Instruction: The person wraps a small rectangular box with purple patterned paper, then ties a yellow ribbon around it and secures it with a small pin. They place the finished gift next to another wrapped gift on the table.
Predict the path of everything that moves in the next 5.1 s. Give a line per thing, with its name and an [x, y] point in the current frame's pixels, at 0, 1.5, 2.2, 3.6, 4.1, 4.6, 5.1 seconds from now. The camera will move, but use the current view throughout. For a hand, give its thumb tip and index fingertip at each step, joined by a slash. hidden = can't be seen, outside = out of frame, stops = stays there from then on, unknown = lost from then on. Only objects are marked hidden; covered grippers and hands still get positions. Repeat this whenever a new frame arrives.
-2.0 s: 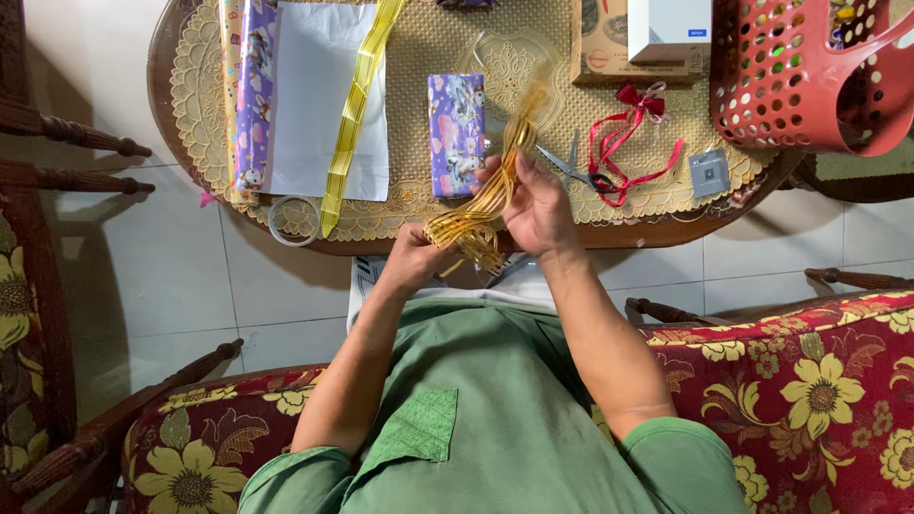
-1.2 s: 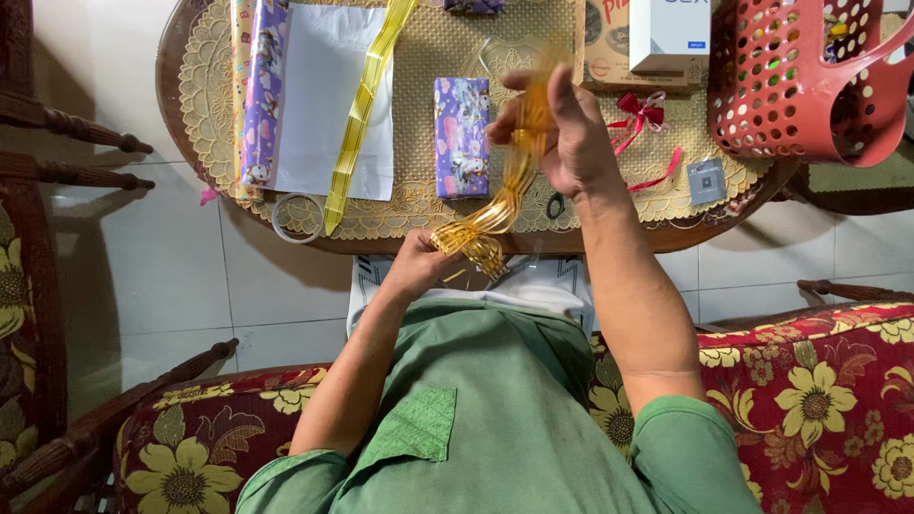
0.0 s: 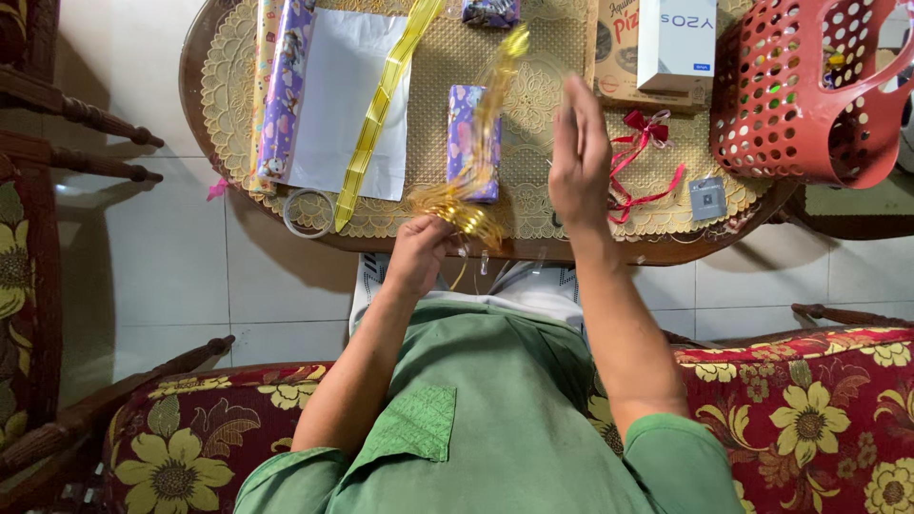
gold ribbon pull bow: [464, 200] [453, 202] [451, 204] [472, 194] [483, 201] [484, 203] [492, 228]
left hand: [448, 221]/[459, 223] [461, 226]/[464, 236] [461, 224]/[461, 236] [462, 212]/[467, 217] [474, 226]/[479, 224] [470, 229]/[472, 236] [484, 244]/[487, 252]
right hand: [564, 112]/[564, 80] [458, 267]/[465, 277] [460, 268]/[463, 267] [460, 263]/[465, 260] [471, 240]/[471, 223] [475, 247]/[468, 229] [516, 194]/[501, 182]

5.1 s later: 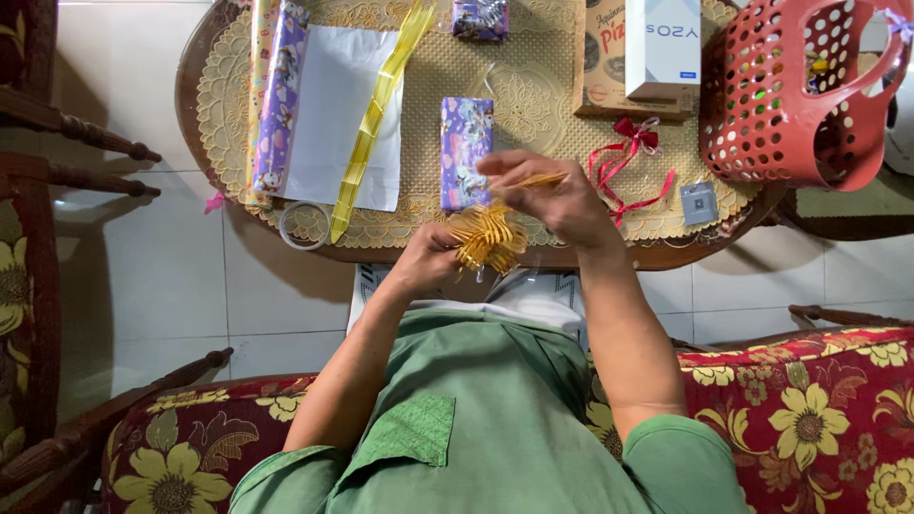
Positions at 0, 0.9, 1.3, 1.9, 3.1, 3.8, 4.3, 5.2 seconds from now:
gold ribbon pull bow: [486, 233] [480, 224] [476, 214] [482, 222] [480, 217] [480, 216] [482, 219] [453, 226]
left hand: [478, 248]/[481, 256] [466, 243]/[470, 246] [466, 238]/[470, 242] [479, 240]/[482, 240] [472, 234]/[478, 230] [468, 233]/[470, 238] [476, 229]/[482, 230] [464, 245]/[460, 225]
right hand: [508, 200]/[493, 187] [598, 175]/[558, 143] [471, 269]/[470, 241] [469, 260]/[469, 243] [461, 268]/[464, 270] [461, 271]/[461, 271] [461, 272]/[463, 271] [486, 260]/[483, 216]

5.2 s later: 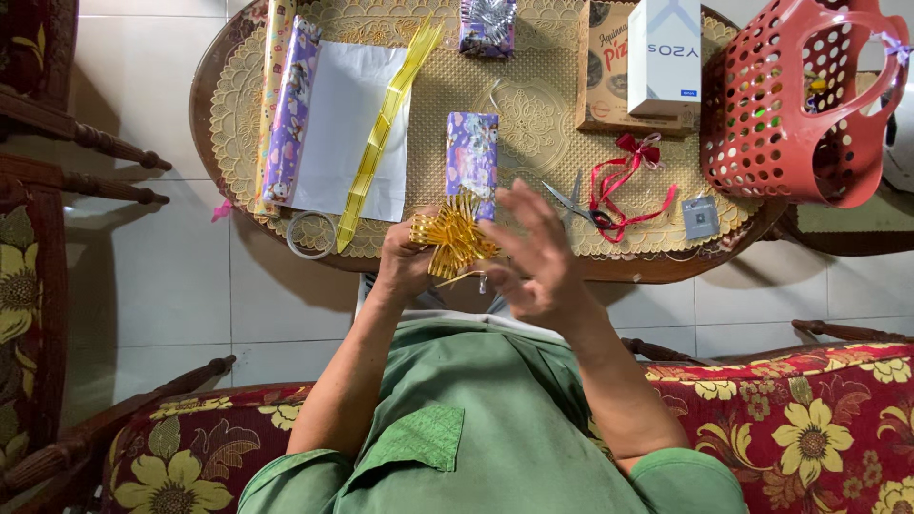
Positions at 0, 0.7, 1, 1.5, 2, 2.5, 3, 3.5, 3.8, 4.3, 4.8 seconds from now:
gold ribbon pull bow: [454, 234] [448, 229] [450, 230] [449, 211] [455, 228] [453, 237] [439, 227] [456, 214] [448, 193] [446, 199] [451, 202]
left hand: [465, 253]/[461, 233] [460, 241]/[459, 234] [456, 241]/[457, 232] [445, 222]/[456, 213] [458, 248]/[462, 241] [455, 252]/[459, 245] [450, 241]/[450, 227] [452, 233]/[450, 230] [452, 236]/[456, 238] [452, 249]/[461, 256] [459, 255]/[460, 267]
right hand: [487, 267]/[484, 225] [449, 276]/[453, 227] [489, 259]/[500, 205] [464, 257]/[470, 226] [459, 255]/[465, 240] [472, 257]/[475, 244] [493, 206]/[490, 204] [467, 122]/[469, 127] [446, 106]/[450, 108] [428, 116]/[434, 118] [436, 130]/[446, 133]

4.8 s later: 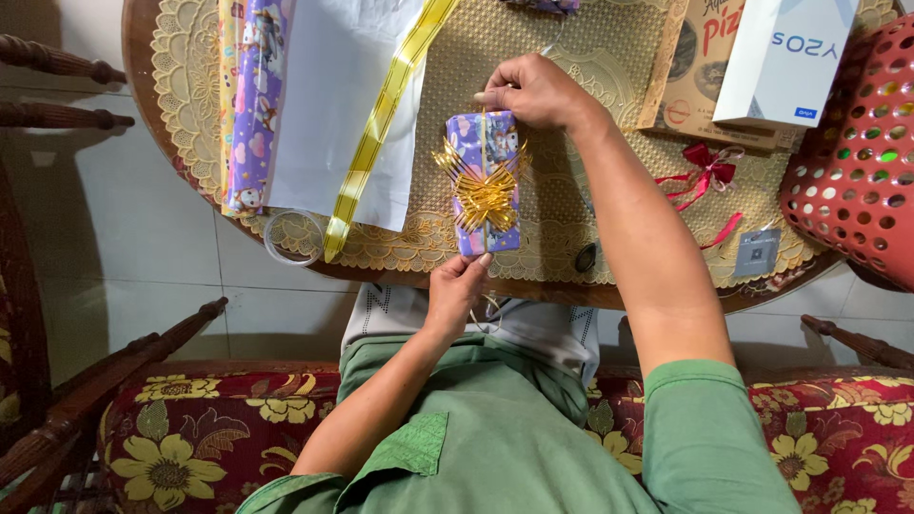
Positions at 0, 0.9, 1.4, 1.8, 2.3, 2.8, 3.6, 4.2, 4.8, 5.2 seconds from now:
gold ribbon pull bow: [484, 196] [483, 195] [477, 189] [472, 186] [487, 193] [520, 201] [506, 175] [546, 171] [542, 201] [485, 275]
long purple wrapped gift box: [484, 184] [483, 190] [478, 190] [480, 205] [494, 224] [526, 245] [504, 244] [538, 250] [543, 282] [554, 267]
left hand: [484, 259]/[483, 272] [469, 260]/[473, 265] [452, 257]/[460, 258] [447, 269]/[456, 267] [445, 276]/[457, 271] [480, 305]/[487, 305] [487, 287]/[490, 280] [526, 227]/[512, 220] [530, 251]/[512, 239] [538, 211]/[520, 207]
right hand: [479, 100]/[490, 102] [497, 108]/[503, 113] [508, 113]/[511, 120] [528, 128]/[522, 130] [559, 141]/[544, 142] [559, 157]/[538, 151] [485, 218]/[483, 211] [491, 227]/[476, 231] [471, 263]/[464, 264] [478, 245]/[478, 267]

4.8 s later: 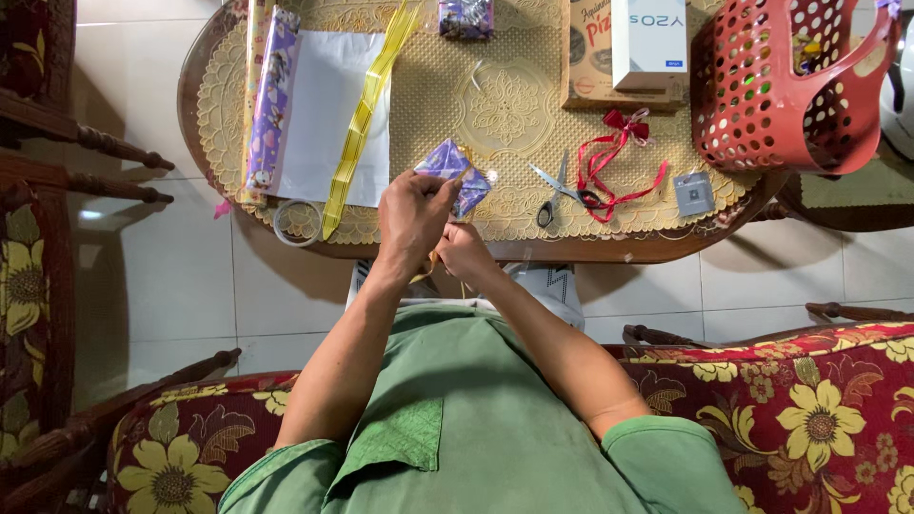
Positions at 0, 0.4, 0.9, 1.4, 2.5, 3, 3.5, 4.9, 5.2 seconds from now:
gold ribbon pull bow: [468, 160] [438, 234] [476, 182] hidden [489, 148] [486, 146] [495, 143] [471, 171] [475, 176]
long purple wrapped gift box: [454, 177] [462, 164] [489, 162] [493, 159] [485, 156] [484, 155] [490, 153] [469, 174] [477, 174]
left hand: [457, 183]/[446, 185] [461, 159]/[452, 166] [511, 135]/[502, 139] [505, 145]/[499, 150] [481, 156]/[482, 155] [480, 160]/[478, 161] [477, 156]/[475, 155] [464, 173]/[462, 173] [465, 177]/[463, 175]
right hand: [432, 236]/[426, 237] [432, 214]/[436, 235] [473, 185]/[460, 196] [507, 167]/[498, 173] [491, 129]/[500, 133] [489, 126]/[499, 132] [528, 118]/[527, 113] [481, 168]/[490, 161] [481, 187]/[477, 170]

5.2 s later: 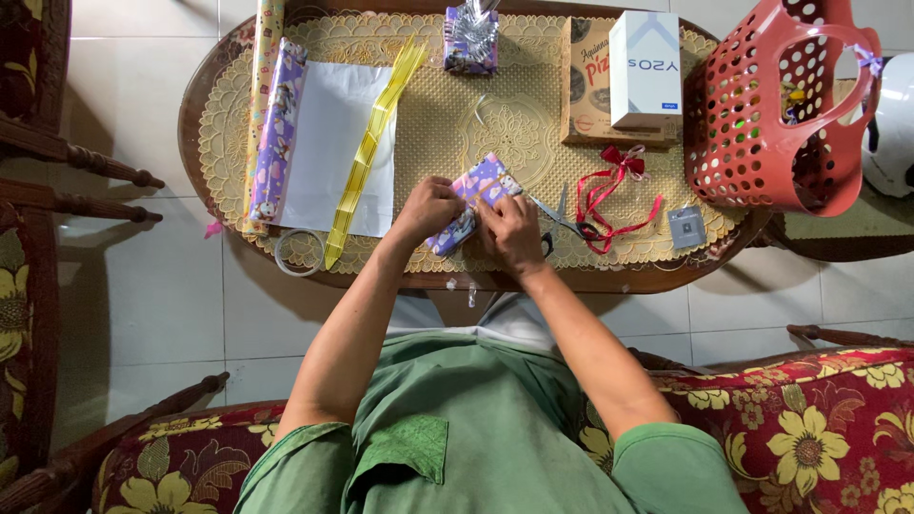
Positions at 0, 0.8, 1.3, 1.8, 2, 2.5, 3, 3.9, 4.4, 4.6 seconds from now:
left hand: [462, 204]/[460, 202] [458, 211]/[457, 213] [461, 213]/[457, 213] [456, 211]/[460, 211] [459, 212]/[464, 212] [461, 217]/[459, 216] [461, 216]/[460, 217] [448, 220]/[448, 216] stops
right hand: [479, 217]/[475, 200] [466, 214]/[474, 195] [467, 211]/[470, 203] [485, 207]/[476, 202] [493, 212]/[485, 192] [494, 212]/[477, 193] [473, 226]/[468, 235] [494, 201]/[509, 205] [495, 197]/[515, 195] [498, 195]/[516, 196]

